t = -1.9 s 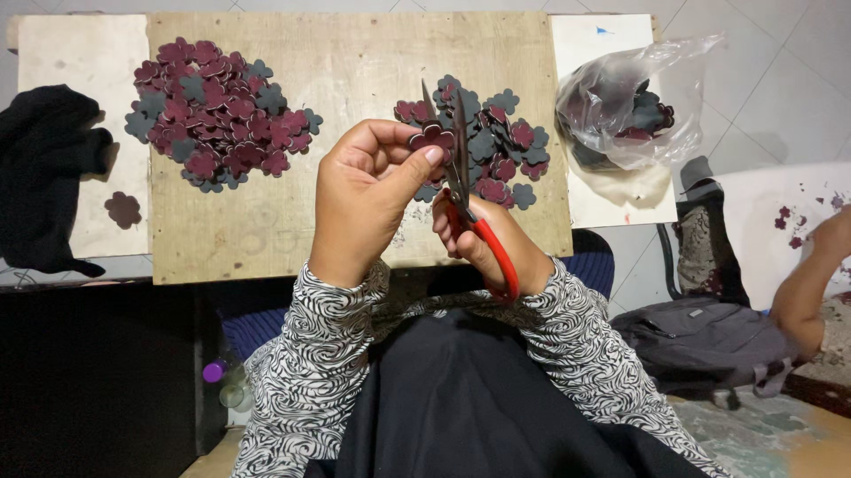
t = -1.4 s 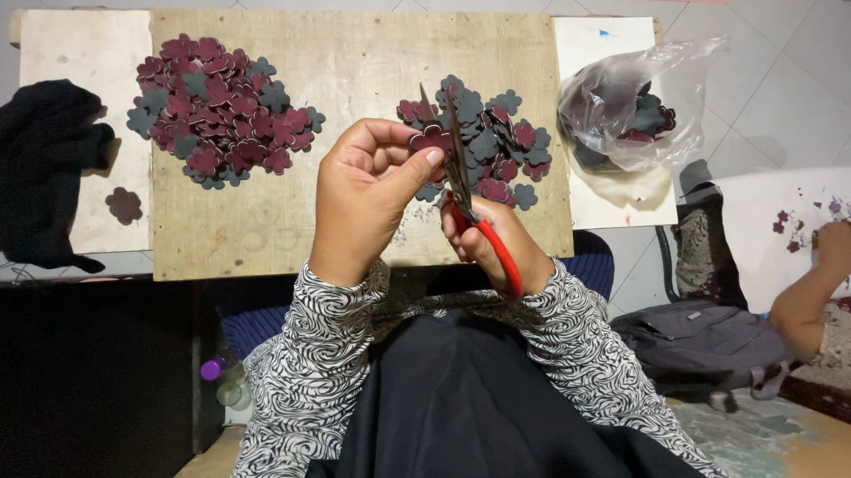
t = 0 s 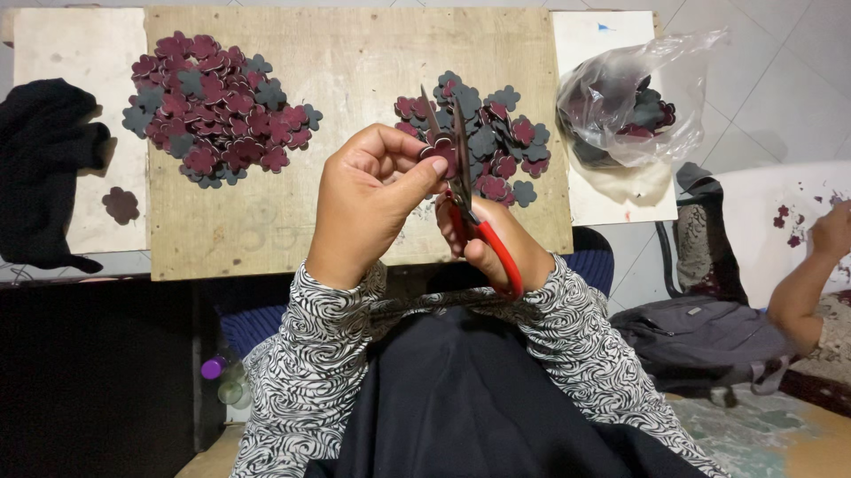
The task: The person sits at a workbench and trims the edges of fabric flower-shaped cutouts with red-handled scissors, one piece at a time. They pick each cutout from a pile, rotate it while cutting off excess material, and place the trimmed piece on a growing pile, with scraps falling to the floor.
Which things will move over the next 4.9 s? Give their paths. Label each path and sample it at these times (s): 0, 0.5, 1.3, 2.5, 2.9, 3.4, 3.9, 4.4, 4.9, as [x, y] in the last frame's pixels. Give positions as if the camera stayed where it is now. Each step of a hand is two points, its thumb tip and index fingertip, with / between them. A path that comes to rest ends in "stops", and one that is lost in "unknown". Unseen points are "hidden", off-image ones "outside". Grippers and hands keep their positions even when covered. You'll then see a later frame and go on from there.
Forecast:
red-handled scissors: [464, 200] [469, 202] [473, 204] [477, 185] [469, 194] [456, 199] stops
maroon fabric flower cutout: [440, 157] [449, 159] [453, 174] [441, 160] [423, 151] [415, 145] [429, 140] stops
left hand: [434, 164]/[426, 155] [442, 162]/[436, 148] [454, 176]/[448, 166] [440, 162]/[437, 151] [419, 146]/[428, 141] [414, 148]/[416, 136] [428, 148]/[404, 114] [431, 148]/[402, 119] [429, 151]/[398, 119]
right hand: [473, 249]/[441, 227] [489, 250]/[429, 214] [488, 249]/[443, 228] [487, 220]/[449, 212] [471, 231]/[439, 212] [456, 243]/[434, 226] [456, 240]/[434, 220] [457, 235]/[442, 218] [461, 235]/[450, 232]

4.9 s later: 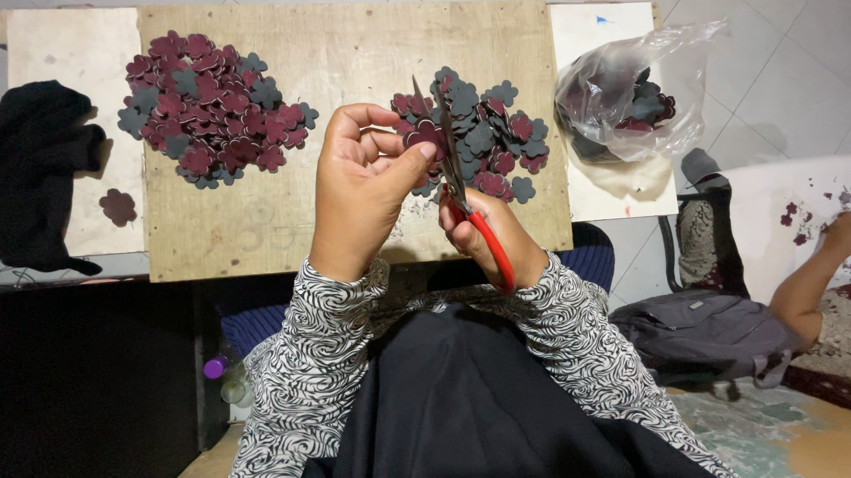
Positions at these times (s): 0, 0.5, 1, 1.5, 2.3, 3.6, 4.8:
red-handled scissors: [457, 195] [455, 201] [456, 203] [463, 203] [467, 204] [465, 195] [473, 181]
maroon fabric flower cutout: [424, 141] [420, 143] [431, 155] [444, 167] [448, 173] [446, 167] [429, 140]
left hand: [426, 149]/[394, 117] [419, 149]/[385, 115] [429, 161]/[396, 124] [438, 167]/[434, 159] [444, 167]/[436, 163] [437, 162]/[434, 161] [388, 142]/[417, 120]
right hand: [459, 233]/[449, 230] [478, 235]/[450, 243] [471, 243]/[438, 232] [484, 248]/[419, 197] [488, 243]/[432, 224] [476, 233]/[450, 229] [484, 196]/[460, 219]

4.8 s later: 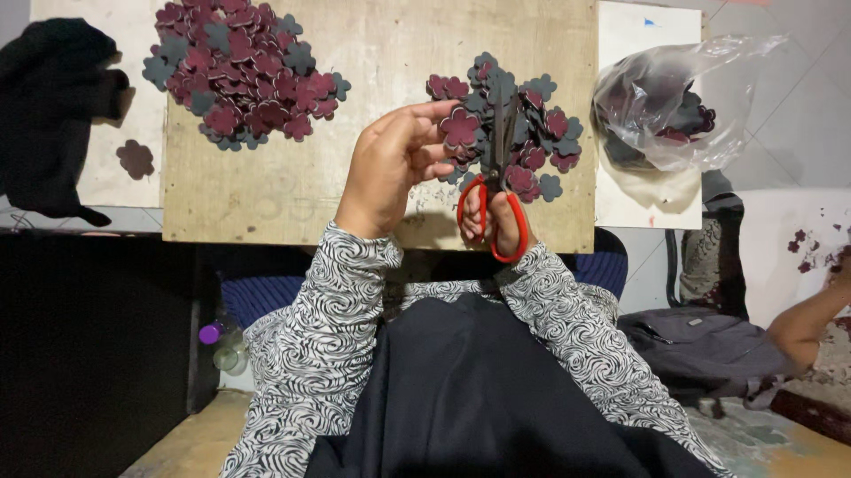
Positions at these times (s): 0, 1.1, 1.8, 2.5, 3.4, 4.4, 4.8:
maroon fabric flower cutout: [460, 127] [411, 153] [429, 151] [423, 147] [429, 142] [411, 139] [409, 141]
left hand: [419, 124]/[449, 106] [407, 148]/[409, 139] [427, 146]/[431, 137] [425, 133]/[433, 123] [432, 132]/[441, 122] [413, 124]/[414, 118] [410, 127]/[415, 120]
right hand: [505, 192]/[476, 212] [485, 192]/[467, 212] [484, 181]/[473, 203] [473, 168]/[466, 193] [476, 173]/[475, 194] [457, 178]/[452, 196] [460, 184]/[453, 202]

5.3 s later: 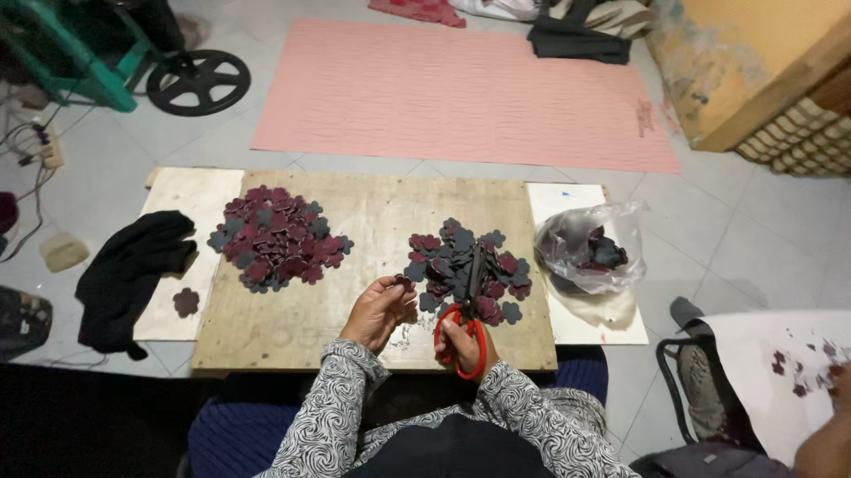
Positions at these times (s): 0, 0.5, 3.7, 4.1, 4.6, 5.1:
red-handled scissors: [468, 305] [568, 168] [577, 203] [584, 205] [564, 217] [482, 250]
maroon fabric flower cutout: [403, 284] [442, 167] [496, 222] [501, 218] [481, 220] [459, 222]
left hand: [404, 278]/[404, 272] [427, 176]/[427, 158] outside [613, 424]/[574, 350] [467, 221]/[468, 214] [444, 216]/[448, 209]
right hand: [443, 316]/[439, 328] [522, 188]/[514, 198] [508, 237]/[528, 239] [515, 214]/[536, 218] [499, 236]/[515, 237] [461, 286]/[455, 263]

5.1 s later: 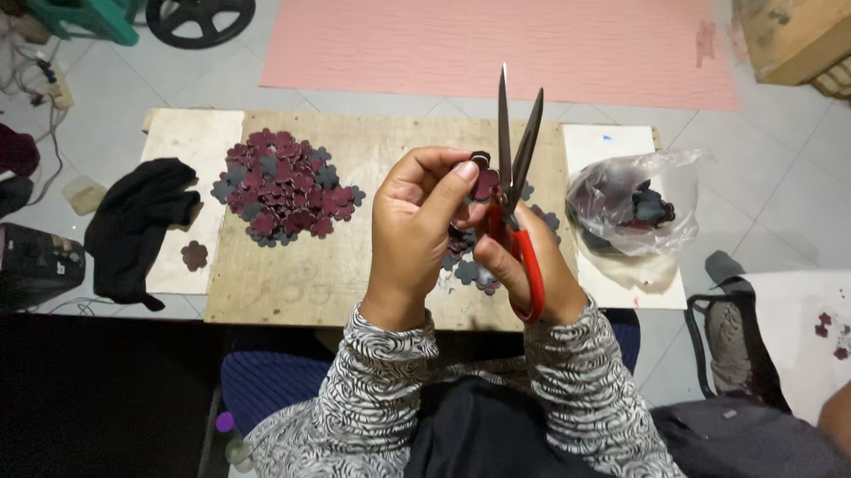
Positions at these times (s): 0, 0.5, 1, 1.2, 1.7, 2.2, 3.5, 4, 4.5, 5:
red-handled scissors: [508, 207] [493, 216] [483, 222] [483, 222] [483, 226] [483, 227] [488, 235] [483, 229] [478, 227] [476, 226]
maroon fabric flower cutout: [483, 175] [474, 177] [468, 178] [465, 181] [465, 185] [463, 186] [474, 210] [470, 205] stops
left hand: [466, 168]/[471, 160] [464, 173]/[464, 154] [461, 178]/[422, 128] [458, 184]/[417, 129] [459, 188]/[416, 133] [457, 190]/[421, 142] [472, 205]/[464, 200] [468, 202]/[462, 198] [462, 200]/[455, 197] [457, 195]/[455, 193]
right hand: [483, 249]/[477, 220] [475, 266]/[454, 225] [471, 279]/[449, 227] [473, 281]/[451, 233] [486, 281]/[448, 234] [485, 275]/[453, 242] [492, 285]/[451, 256] [483, 279]/[457, 251] [483, 270]/[452, 253] [478, 261]/[451, 255]

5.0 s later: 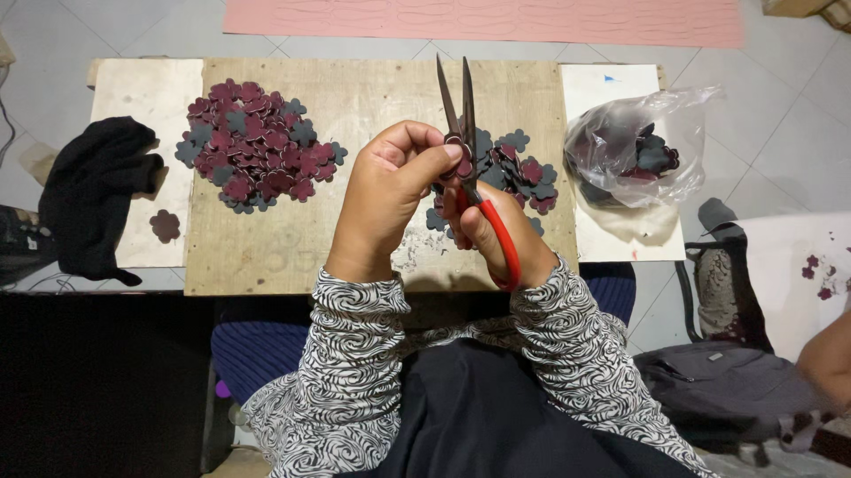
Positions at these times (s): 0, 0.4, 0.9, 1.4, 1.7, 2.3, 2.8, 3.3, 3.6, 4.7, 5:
maroon fabric flower cutout: [457, 155] [451, 156] [451, 156] [447, 155] [445, 155] [437, 146] [432, 134] [430, 127] [430, 131] [441, 138] [436, 136]
left hand: [448, 148]/[445, 146] [440, 145]/[441, 149] [442, 145]/[444, 149] [437, 145]/[441, 146] [435, 146]/[440, 146] [432, 132]/[432, 135] [436, 136]/[432, 123] [435, 134]/[422, 108] [439, 135]/[417, 107] [448, 143]/[425, 115] [442, 142]/[420, 113]
right hand: [473, 219]/[444, 213] [473, 229]/[439, 215] [469, 218]/[446, 222] [469, 217]/[457, 226] [468, 217]/[458, 227] [470, 211]/[462, 224] [469, 210]/[462, 224] [468, 206]/[463, 225] [482, 220]/[448, 224] stops

